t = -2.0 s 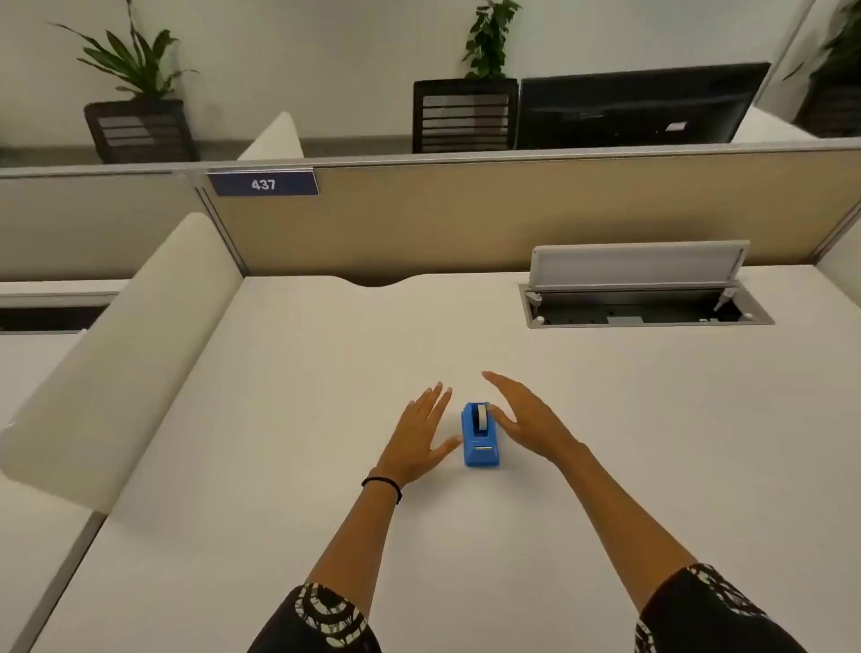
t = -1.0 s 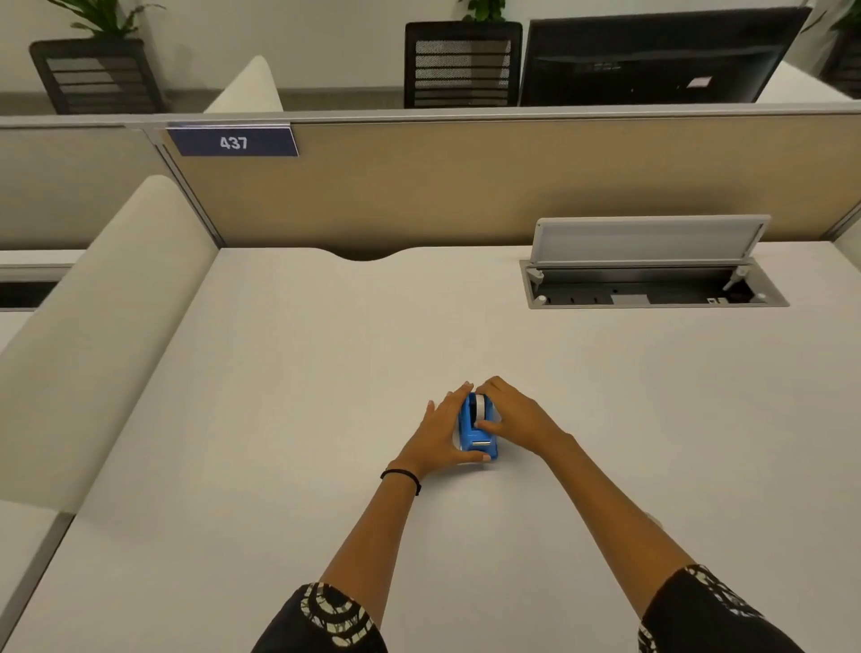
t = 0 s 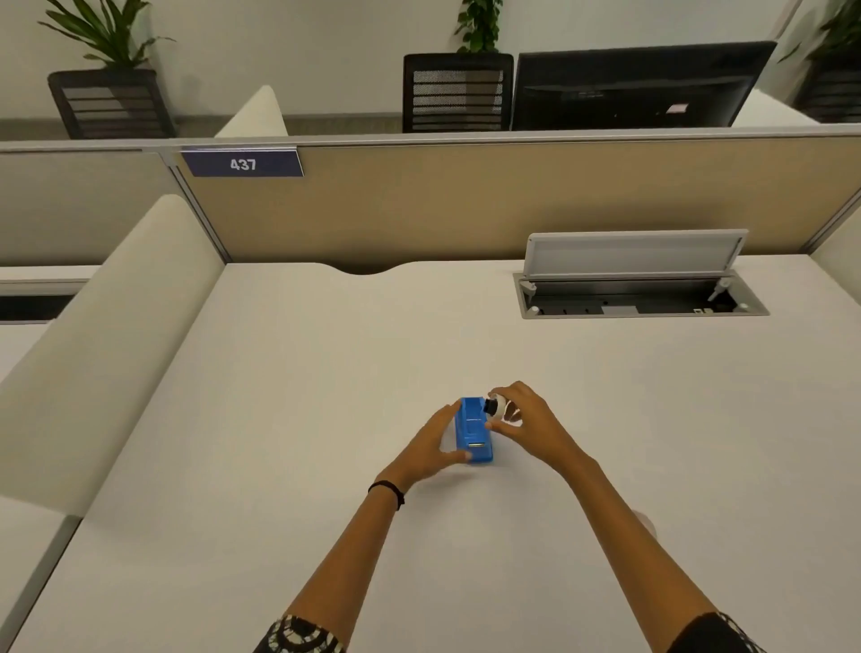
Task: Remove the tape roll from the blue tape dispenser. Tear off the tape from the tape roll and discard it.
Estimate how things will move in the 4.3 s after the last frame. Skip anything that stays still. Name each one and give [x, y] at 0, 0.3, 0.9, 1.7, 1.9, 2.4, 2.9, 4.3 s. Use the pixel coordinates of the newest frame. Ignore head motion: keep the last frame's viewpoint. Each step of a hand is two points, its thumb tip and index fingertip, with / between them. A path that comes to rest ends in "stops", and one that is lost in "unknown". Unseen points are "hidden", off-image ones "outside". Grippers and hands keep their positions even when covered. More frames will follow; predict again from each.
thin white tape roll: [500, 408] [497, 456] [504, 509] [506, 538] [513, 532] [521, 525] [515, 524] [510, 509]
black tape spindle: [491, 407] [496, 457] [504, 509] [507, 535] [513, 529] [520, 526] [507, 519] [501, 508]
left hand: [475, 450]/[458, 399] [484, 452]/[487, 432] [498, 508]/[498, 492] [498, 530]/[501, 519] [502, 527]/[505, 516] [499, 526]/[504, 510] [496, 518]/[504, 505] [492, 506]/[507, 504]
right hand: [486, 423]/[487, 398] [495, 471]/[480, 436] [501, 510]/[499, 486] [502, 529]/[504, 515] [507, 525]/[510, 506] [514, 517]/[514, 501] [510, 509]/[508, 494] [494, 514]/[493, 495]

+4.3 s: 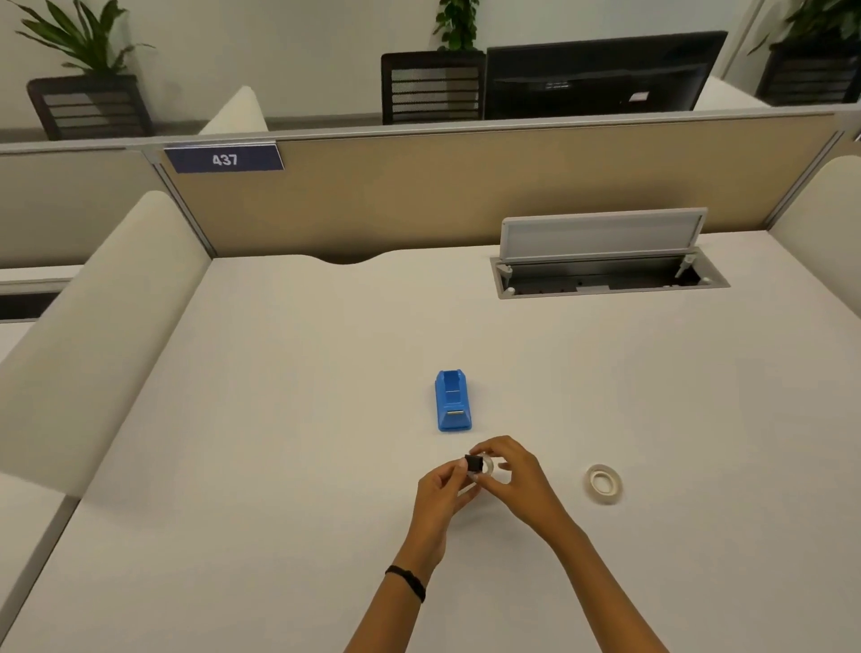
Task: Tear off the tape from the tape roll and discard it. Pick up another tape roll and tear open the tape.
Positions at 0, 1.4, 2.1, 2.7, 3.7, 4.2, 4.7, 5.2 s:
thin white tape roll: [484, 464] [552, 376] [569, 363] stops
black tape spindle: [475, 463] [559, 372] [577, 377] [497, 506] [491, 511] [493, 491] [499, 478] [496, 465]
thick translucent tape roll: [604, 483] [604, 483] [604, 483] [604, 483] [551, 485] [505, 489] [496, 480] [492, 467]
left hand: [467, 462]/[481, 459] [470, 436]/[477, 428] [464, 466]/[475, 461] [496, 499]/[507, 497] [485, 504]/[493, 492] [489, 484]/[493, 470] [489, 469]/[496, 465] [487, 456]/[491, 456]
right hand: [470, 470]/[469, 453] [551, 381]/[554, 372] [571, 383]/[578, 373] [503, 517]/[493, 486] [540, 492]/[545, 460] [495, 502]/[499, 461] [487, 491]/[486, 452] [482, 479]/[479, 441]

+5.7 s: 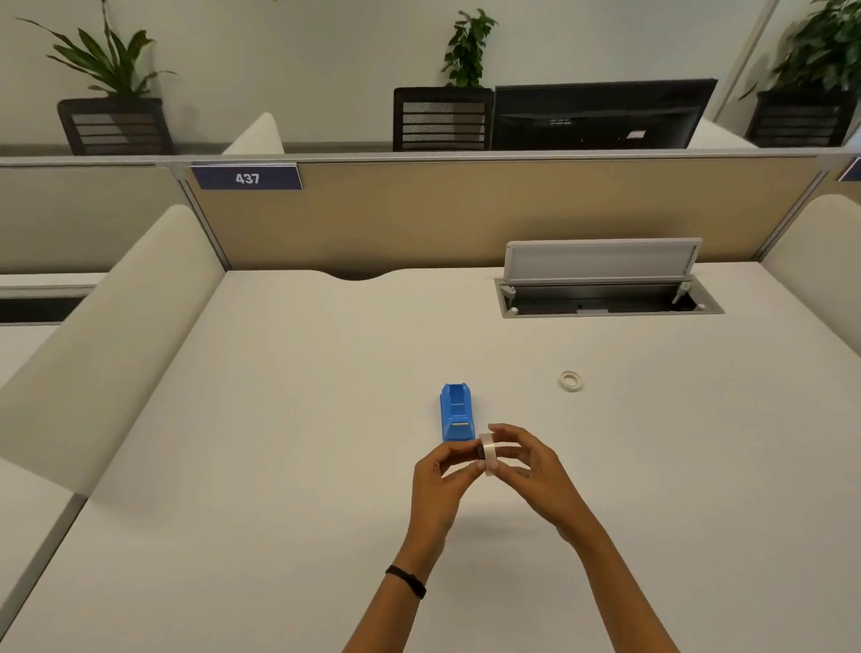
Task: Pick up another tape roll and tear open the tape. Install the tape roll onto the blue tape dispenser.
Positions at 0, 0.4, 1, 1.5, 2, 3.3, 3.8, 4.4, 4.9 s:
black tape spindle: [483, 452] [479, 449] [468, 464] [468, 446] [468, 430] [453, 396] stops
thick translucent tape roll: [488, 452] [480, 449] [472, 464] [465, 448] [465, 429] [458, 394] stops
left hand: [485, 457]/[481, 440] [472, 452]/[472, 436] [465, 457]/[469, 450] [458, 448]/[460, 435] [459, 433]/[458, 417] [466, 434]/[449, 384] [467, 433]/[449, 385] [461, 434]/[433, 387] [465, 432]/[435, 384]
right hand: [482, 458]/[485, 425] [473, 461]/[477, 426] [467, 461]/[465, 448] [457, 457]/[462, 430] [457, 443]/[465, 410] [455, 403]/[448, 382] [455, 402]/[448, 381] [460, 390]/[458, 377] [459, 382]/[460, 386]

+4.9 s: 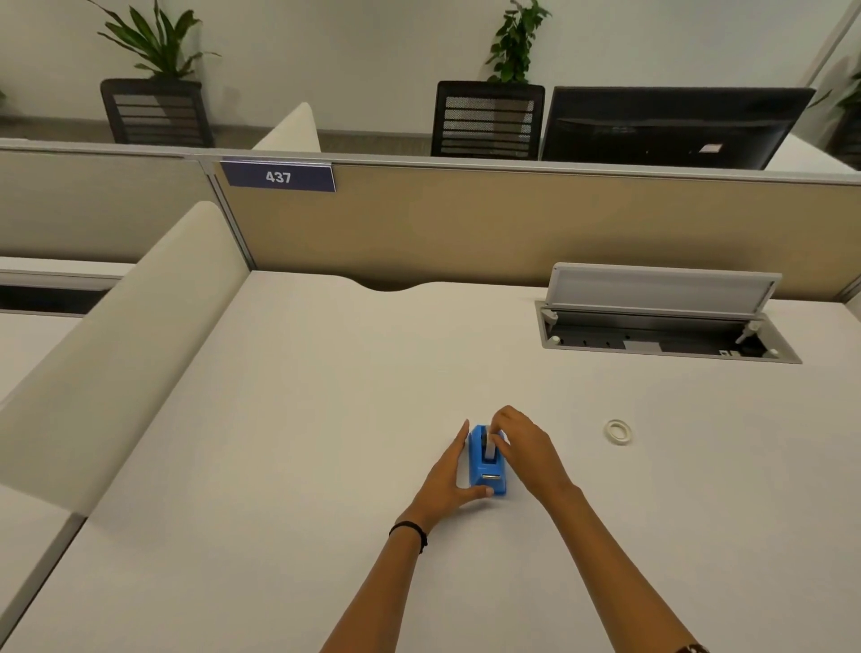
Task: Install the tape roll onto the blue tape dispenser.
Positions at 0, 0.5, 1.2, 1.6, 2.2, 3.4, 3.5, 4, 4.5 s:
left hand: [497, 486]/[465, 424] [497, 486]/[466, 425] [496, 486]/[466, 425] [495, 487]/[465, 426] [497, 487]/[465, 426] [474, 438]/[479, 419] [476, 433]/[483, 418] [484, 443]/[485, 432] [493, 442]/[486, 435]
right hand: [493, 429]/[494, 432] [494, 441]/[494, 431] [490, 454]/[488, 434] [495, 437]/[494, 439] [489, 452]/[490, 417] [490, 453]/[492, 413] [490, 457]/[489, 418] [495, 460]/[487, 412] [506, 426]/[504, 421]

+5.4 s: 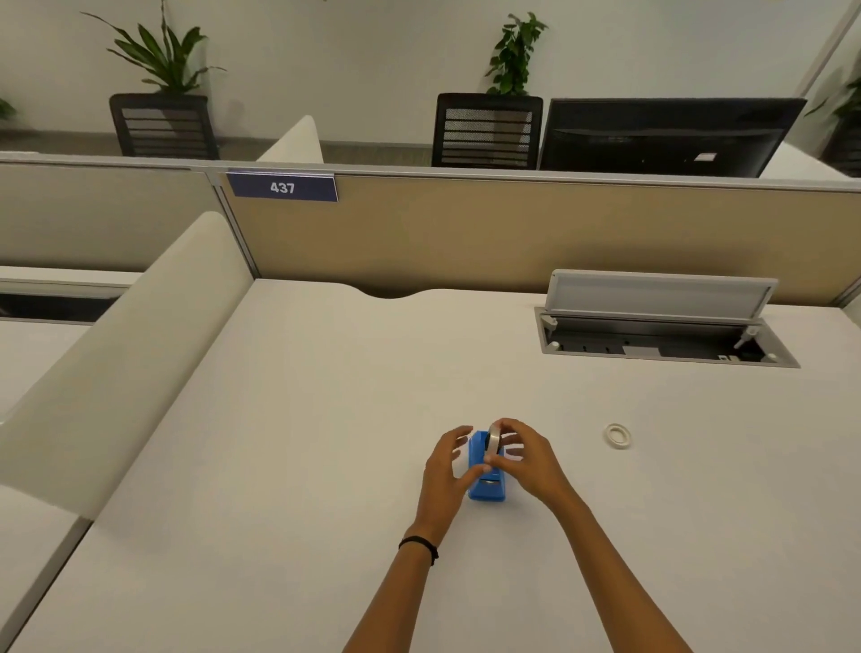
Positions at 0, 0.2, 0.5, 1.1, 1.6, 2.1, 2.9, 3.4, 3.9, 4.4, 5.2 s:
left hand: [491, 462]/[472, 427] [502, 492]/[476, 433] [505, 499]/[474, 429] [501, 491]/[480, 433] [501, 491]/[480, 431] [501, 493]/[479, 432] [502, 479]/[481, 430] [497, 449]/[488, 427] [498, 448]/[485, 423] [498, 451]/[485, 426] [468, 446]/[475, 429]
right hand: [485, 454]/[492, 426] [483, 457]/[489, 428] [482, 455]/[488, 428] [481, 447]/[483, 426] [490, 431]/[492, 434] [499, 445]/[495, 448] [503, 442]/[498, 443] [496, 428]/[493, 428] [497, 428]/[493, 424] [495, 434]/[491, 432] [491, 464]/[488, 464]

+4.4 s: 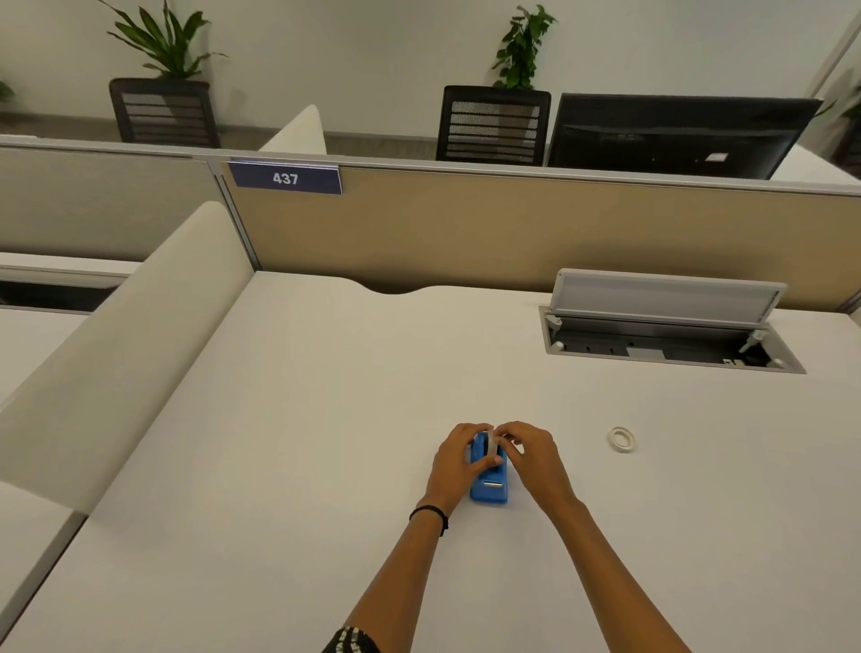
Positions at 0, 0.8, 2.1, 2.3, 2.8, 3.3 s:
left hand: [501, 453]/[488, 427] [471, 447]/[478, 430] [479, 441]/[479, 429] [479, 442]/[480, 429] [478, 443]/[477, 429] [477, 450]/[474, 433]
right hand: [499, 436]/[495, 434] [494, 466]/[491, 466] [497, 489]/[497, 486] [500, 503]/[498, 496] [497, 499]/[499, 491] [491, 506]/[493, 495]

